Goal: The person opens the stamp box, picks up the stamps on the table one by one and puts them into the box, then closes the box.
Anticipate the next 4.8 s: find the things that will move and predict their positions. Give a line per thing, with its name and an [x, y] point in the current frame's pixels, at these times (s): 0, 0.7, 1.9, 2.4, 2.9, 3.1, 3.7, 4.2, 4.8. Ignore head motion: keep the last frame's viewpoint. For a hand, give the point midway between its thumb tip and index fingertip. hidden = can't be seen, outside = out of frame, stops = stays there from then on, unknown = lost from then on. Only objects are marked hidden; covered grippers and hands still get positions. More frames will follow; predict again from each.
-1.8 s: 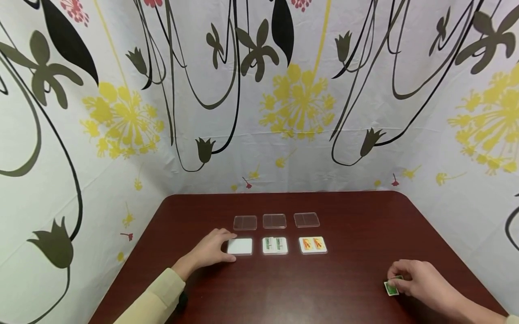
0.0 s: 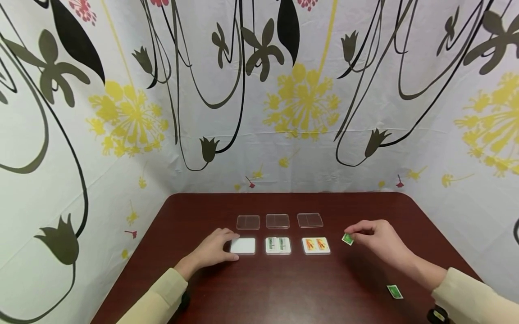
green postage stamp: [348, 238] [317, 227] [260, 232] [249, 243] stops
right hand: [354, 234] [322, 222] [261, 230] [251, 239] [251, 239] [250, 238] [249, 236] [254, 235] [284, 249]

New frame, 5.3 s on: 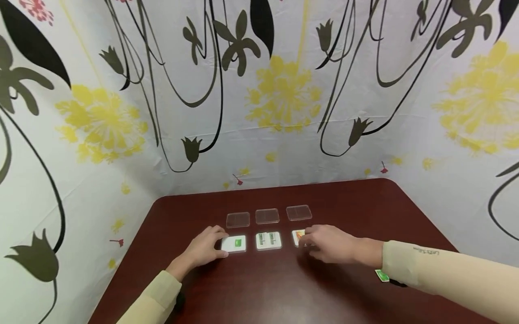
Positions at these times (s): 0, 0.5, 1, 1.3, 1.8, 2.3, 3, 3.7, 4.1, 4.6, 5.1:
green postage stamp: [382, 275] [382, 275] [382, 275] [380, 272] [378, 271] [378, 270] [369, 257] [356, 239] [346, 233] [327, 232] [308, 234]
right hand: [311, 251] [356, 257] [378, 272] [379, 271] [379, 271] [384, 269] [369, 257] [361, 240] [350, 234] [332, 230] [314, 232]

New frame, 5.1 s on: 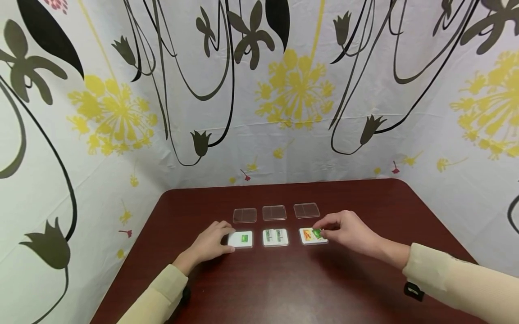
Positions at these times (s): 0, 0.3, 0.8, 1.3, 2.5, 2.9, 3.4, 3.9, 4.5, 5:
green postage stamp: [317, 233] [307, 232] [282, 234] [268, 226] [242, 229] [236, 235] stops
right hand: [323, 231] [312, 231] [288, 232] [273, 225] [252, 226] [248, 233] [247, 237] stops

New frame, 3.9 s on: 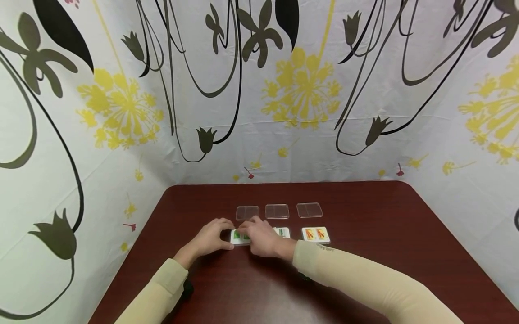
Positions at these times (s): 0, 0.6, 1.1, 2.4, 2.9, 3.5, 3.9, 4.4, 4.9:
right hand: [250, 236] [250, 237] [249, 237] [259, 209] [260, 211] [260, 213] [261, 216] stops

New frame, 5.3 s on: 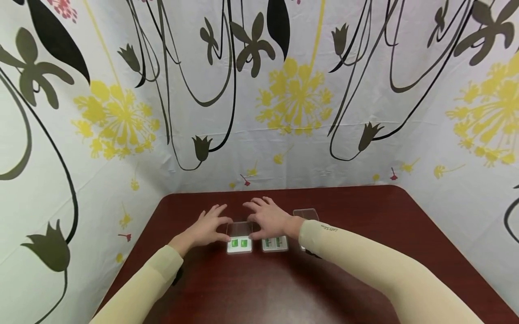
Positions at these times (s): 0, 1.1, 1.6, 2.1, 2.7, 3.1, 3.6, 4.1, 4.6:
clear plastic box lid: [240, 229] [239, 242] stops
left hand: [236, 232] [237, 244] [236, 244] [237, 245] [237, 244] [237, 243] [237, 243] [237, 243] [239, 239]
right hand: [254, 231] [254, 243] [254, 245] [254, 245] [253, 245] [254, 245] [255, 246] [253, 245] [252, 239]

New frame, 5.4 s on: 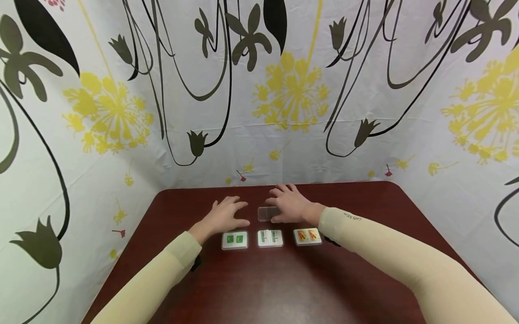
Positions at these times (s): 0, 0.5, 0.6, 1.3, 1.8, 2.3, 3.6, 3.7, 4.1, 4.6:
clear plastic box lid: [269, 213] [269, 213] [269, 213] [270, 213] [270, 213] [270, 213] [269, 221] [270, 223] [270, 231] [270, 237]
left hand: [253, 214] [262, 207] [262, 206] [267, 210] [268, 213] [268, 213] [267, 221] [267, 224] [268, 231] [269, 237]

